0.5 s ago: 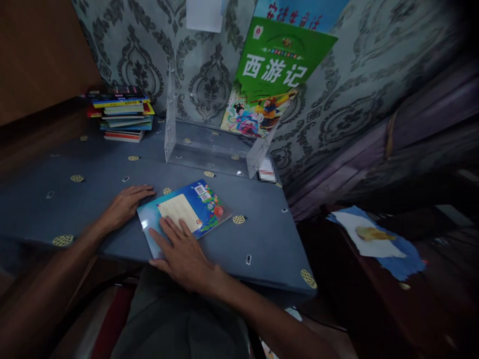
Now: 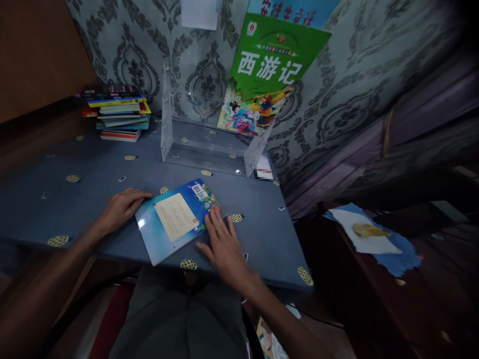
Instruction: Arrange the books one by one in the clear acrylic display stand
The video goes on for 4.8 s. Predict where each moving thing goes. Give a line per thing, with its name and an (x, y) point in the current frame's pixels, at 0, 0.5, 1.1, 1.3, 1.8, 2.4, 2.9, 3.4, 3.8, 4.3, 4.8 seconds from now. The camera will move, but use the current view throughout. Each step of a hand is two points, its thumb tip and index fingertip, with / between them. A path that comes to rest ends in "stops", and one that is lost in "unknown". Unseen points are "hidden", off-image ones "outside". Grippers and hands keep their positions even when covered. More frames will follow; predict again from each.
blue children's book with a red carp on the cover: (180, 218) (180, 219) (173, 200) (196, 197) (187, 216) (182, 216) (185, 216) (187, 216) (186, 216) (186, 216) (183, 213)
left hand: (144, 198)/(154, 198) (154, 206)/(158, 202) (152, 204)/(161, 185) (167, 184)/(176, 182) (168, 194)/(169, 193) (184, 192)/(191, 179) (184, 192)/(189, 179) (182, 191)/(190, 181) (192, 192)/(205, 191) (194, 213)/(210, 221) (170, 256)/(190, 241)
right hand: (195, 243)/(201, 215) (161, 269)/(153, 259) (208, 216)/(206, 204) (249, 171)/(247, 171) (223, 201)/(223, 199) (191, 192)/(184, 180) (203, 183)/(195, 180) (224, 179)/(211, 184) (227, 190)/(217, 195) (225, 191)/(216, 196) (223, 192)/(216, 194)

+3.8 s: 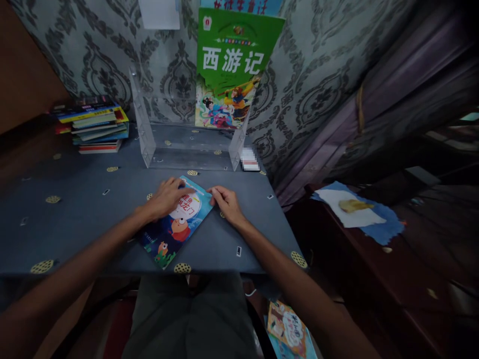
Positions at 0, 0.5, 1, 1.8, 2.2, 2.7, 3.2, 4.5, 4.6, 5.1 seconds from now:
blue children's book with a red carp on the cover: (176, 220) (174, 220) (171, 217) (177, 211) (178, 212) (179, 212) (180, 212) (188, 211) stops
left hand: (180, 195)/(193, 192) (183, 216)/(200, 221) (163, 264)/(181, 244) (193, 247)/(199, 227) (184, 245)/(190, 225) (187, 240)/(192, 229) (209, 211)/(203, 195) (190, 233)/(190, 231) (193, 245)/(192, 234) (189, 234)/(188, 233)
right hand: (211, 188)/(204, 195) (209, 189)/(203, 195) (208, 190)/(202, 193) (203, 211)/(195, 214) (201, 255)/(191, 255) (199, 258)/(191, 258) (214, 245)/(204, 247) (215, 237)/(205, 234) stops

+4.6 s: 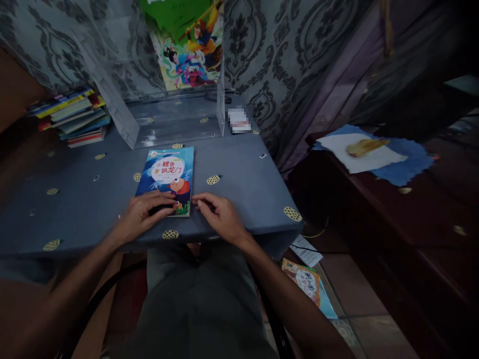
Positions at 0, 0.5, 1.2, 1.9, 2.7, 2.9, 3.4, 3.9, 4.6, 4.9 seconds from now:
left hand: (174, 211)/(178, 203) (170, 201)/(173, 202) (178, 217)/(179, 202) (165, 195)/(170, 199) (165, 191)/(168, 195) (166, 195)/(166, 199) (171, 197)/(173, 201) (170, 202)/(168, 204) (170, 207)/(169, 206) (170, 206)/(170, 206)
right hand: (198, 202)/(189, 201) (198, 203)/(188, 197) (185, 195)/(180, 193) (180, 191)/(176, 190) (172, 195)/(175, 193) (173, 198)/(175, 197) (173, 198)/(178, 197) (174, 203)/(177, 199) (174, 205)/(176, 199) (176, 201)/(177, 199)

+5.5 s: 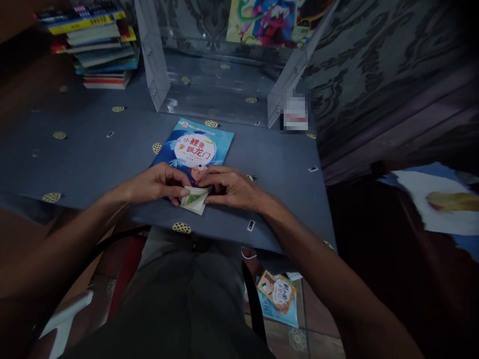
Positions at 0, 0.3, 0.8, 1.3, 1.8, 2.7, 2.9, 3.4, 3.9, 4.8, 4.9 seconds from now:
right hand: (199, 200)/(194, 190) (198, 199)/(190, 184) (194, 207)/(197, 214) (201, 222)/(201, 217) (200, 213)/(193, 207) (203, 220)/(197, 215) (202, 222)/(195, 216) (203, 222)/(200, 222) (201, 221)/(196, 214) stops

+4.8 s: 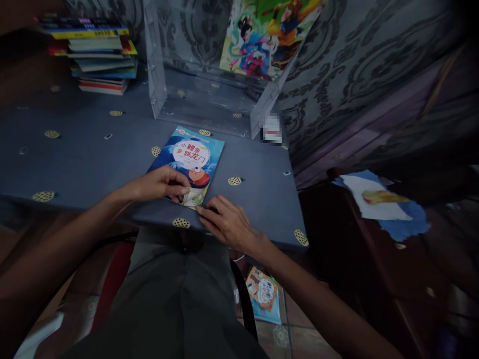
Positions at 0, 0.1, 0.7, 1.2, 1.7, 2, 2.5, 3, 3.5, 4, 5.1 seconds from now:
left hand: (192, 196)/(188, 198) (191, 196)/(189, 197) (193, 196)/(187, 197) (192, 195)/(187, 197) (191, 195)/(190, 196) (191, 195)/(190, 196) (191, 194)/(189, 195) (192, 193)/(190, 196) (191, 195)/(191, 199) (183, 175)/(188, 178) (176, 149)/(175, 146)
right hand: (201, 217)/(196, 210) (202, 217)/(196, 210) (203, 216)/(200, 216) (203, 218)/(198, 213) (204, 218)/(198, 213) (202, 218)/(197, 213) (204, 218)/(196, 202) (204, 215)/(198, 199) (207, 213)/(201, 204) (202, 219)/(194, 211) (187, 208)/(193, 205)

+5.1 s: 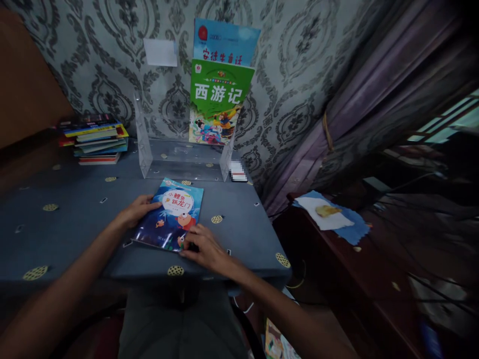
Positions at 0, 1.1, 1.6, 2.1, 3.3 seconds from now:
blue children's book with a red carp on the cover: (171, 213) (160, 209) (165, 211) (180, 197) (187, 185)
left hand: (165, 203)/(163, 200) (134, 190)/(148, 191) (132, 191)/(148, 191) (160, 194)/(166, 196) (174, 194)/(170, 182)
right hand: (179, 255)/(184, 251) (195, 246)/(197, 252) (195, 237)/(201, 242) (203, 221)/(201, 219) (210, 201)/(204, 194)

